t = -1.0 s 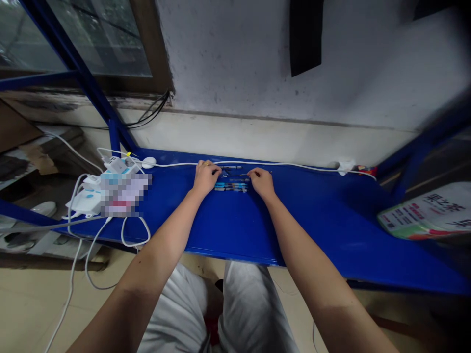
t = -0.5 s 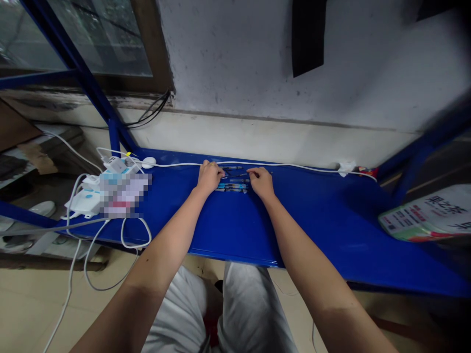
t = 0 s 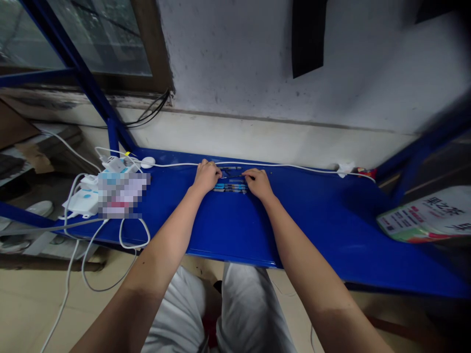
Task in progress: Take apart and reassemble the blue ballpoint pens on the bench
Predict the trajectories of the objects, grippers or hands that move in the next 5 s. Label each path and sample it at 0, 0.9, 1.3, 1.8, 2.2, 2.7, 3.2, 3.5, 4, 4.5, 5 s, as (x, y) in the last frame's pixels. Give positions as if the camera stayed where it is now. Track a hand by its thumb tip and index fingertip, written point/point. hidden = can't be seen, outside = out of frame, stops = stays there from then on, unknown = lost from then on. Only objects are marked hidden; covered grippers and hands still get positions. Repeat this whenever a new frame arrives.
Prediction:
left hand: (220, 174)/(221, 177) (216, 172)/(217, 177) (218, 173)/(219, 177) (218, 173)/(222, 178) (223, 169)/(229, 170) (227, 171)/(229, 173) (224, 169)/(230, 169) (221, 168)/(227, 171) (222, 170)/(227, 172) (223, 170)/(228, 173) (224, 172)/(230, 173)
right hand: (247, 176)/(240, 176) (247, 176)/(241, 177) (247, 176)/(240, 177) (246, 176)/(238, 175) (248, 173)/(243, 173) (249, 172)/(244, 173) (245, 173)/(240, 173) (245, 173)/(241, 174) (242, 178)/(233, 170) stops

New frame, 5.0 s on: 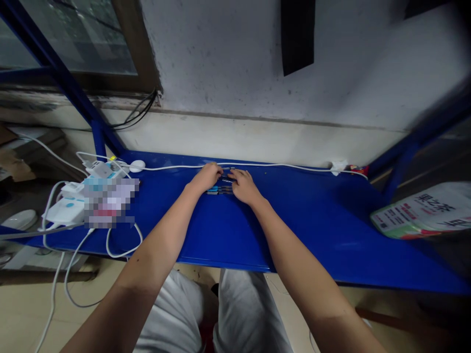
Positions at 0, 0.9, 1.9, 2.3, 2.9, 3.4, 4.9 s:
blue pen with dark grip: hidden hidden (210, 173) (206, 167) (207, 170) (207, 170) (199, 167)
left hand: (218, 174)/(224, 175) (216, 177)/(219, 183) (205, 177)/(209, 173) (206, 171)/(206, 168) (210, 168)/(206, 167) (214, 167)/(209, 166) (202, 162)/(192, 162)
right hand: (235, 182)/(225, 171) (238, 181)/(235, 182) (241, 177)/(237, 176) (242, 177)/(237, 178) (244, 176)/(240, 178) (243, 175)/(239, 177) (233, 181)/(232, 183)

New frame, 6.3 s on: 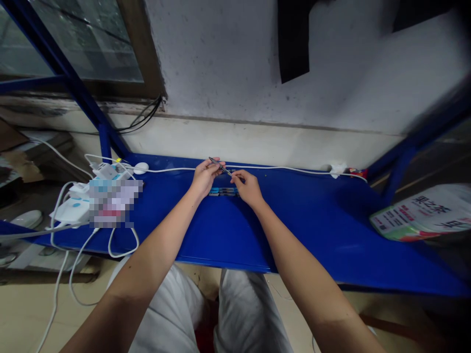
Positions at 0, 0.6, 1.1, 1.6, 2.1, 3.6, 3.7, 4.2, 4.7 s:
blue pen with dark grip: (219, 166) (221, 166) (221, 168) (220, 168) (222, 168) (229, 171) stops
left hand: (222, 163)/(219, 160) (224, 163)/(221, 159) (223, 165)/(219, 161) (222, 166)/(219, 162) (223, 165)/(219, 162) (213, 157)/(221, 169) (212, 157)/(221, 168) (208, 157)/(221, 167) (204, 155)/(221, 166)
right hand: (233, 176)/(231, 177) (233, 177)/(230, 178) (233, 173)/(231, 181) (229, 176)/(232, 178) (230, 176)/(231, 180) (254, 168)/(251, 169) stops

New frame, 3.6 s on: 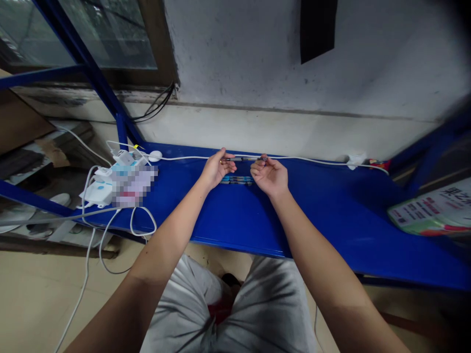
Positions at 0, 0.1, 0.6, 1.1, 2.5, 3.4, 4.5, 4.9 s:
blue pen with dark grip: (241, 159) (242, 159) (241, 159) (241, 159) (234, 178) stops
left hand: (225, 144)/(233, 157) (225, 145)/(233, 156) (221, 144)/(233, 155) (216, 143)/(233, 154) (233, 172)/(232, 174) (225, 167)/(224, 162) (225, 164)/(226, 166) (224, 167)/(226, 168)
right hand: (266, 156)/(264, 157) (267, 156)/(262, 157) (266, 156)/(261, 159) (265, 157)/(263, 157) (237, 180)/(239, 183) (235, 184)/(240, 181) (246, 167)/(247, 172) (249, 167)/(248, 171)

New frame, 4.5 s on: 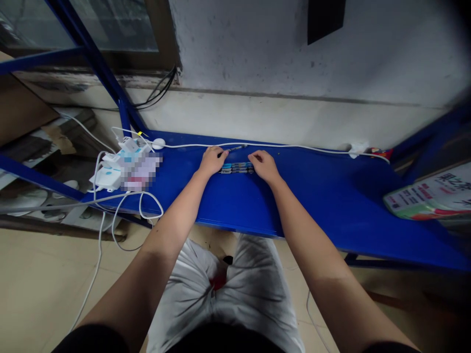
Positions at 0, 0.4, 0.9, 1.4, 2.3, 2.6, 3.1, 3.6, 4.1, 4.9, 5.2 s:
blue pen with gray grip: (233, 150) (232, 149) (237, 149) (234, 148) (234, 144) (233, 145) (233, 146) (233, 147) (234, 147) (230, 146) (222, 144)
left hand: (228, 152)/(228, 154) (226, 154)/(228, 156) (233, 142)/(231, 143) (233, 141)/(234, 141) (235, 144)/(234, 137) (234, 140)/(231, 141) (237, 141)/(230, 142) (237, 146)/(232, 142) (238, 146)/(234, 141) (234, 141)/(229, 146) (225, 135)/(221, 141)
right hand: (248, 154)/(249, 159) (250, 154)/(250, 159) (246, 154)/(244, 153) (243, 152)/(242, 160) (243, 150)/(241, 158) (241, 152)/(239, 158) (244, 152)/(242, 156) (243, 152)/(242, 156) (244, 151)/(243, 155) stops

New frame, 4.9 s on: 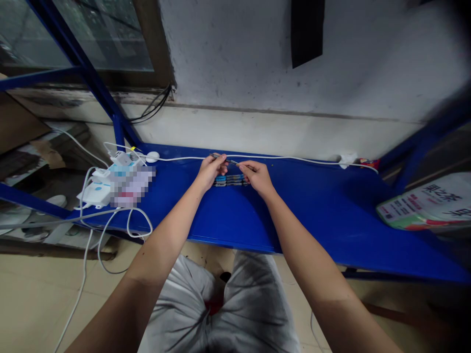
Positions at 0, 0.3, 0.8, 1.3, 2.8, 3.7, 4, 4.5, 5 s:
blue pen with gray grip: (224, 160) (216, 158) (220, 159) (222, 159) (222, 167) (209, 165) (216, 156) (220, 164) (220, 163)
left hand: (228, 154)/(223, 160) (219, 149)/(215, 154) (225, 152)/(220, 156) (230, 155)/(225, 158) (227, 168)/(226, 171) (210, 161)/(210, 157) (218, 158)/(215, 156) (224, 163)/(220, 161) (222, 162)/(222, 162)
right hand: (238, 165)/(237, 167) (241, 164)/(240, 166) (242, 166)/(240, 165) (243, 168)/(240, 168) (245, 169)/(239, 171) (248, 166)/(247, 167) (247, 166)/(246, 166) (245, 167)/(243, 167) (251, 166)/(249, 165)

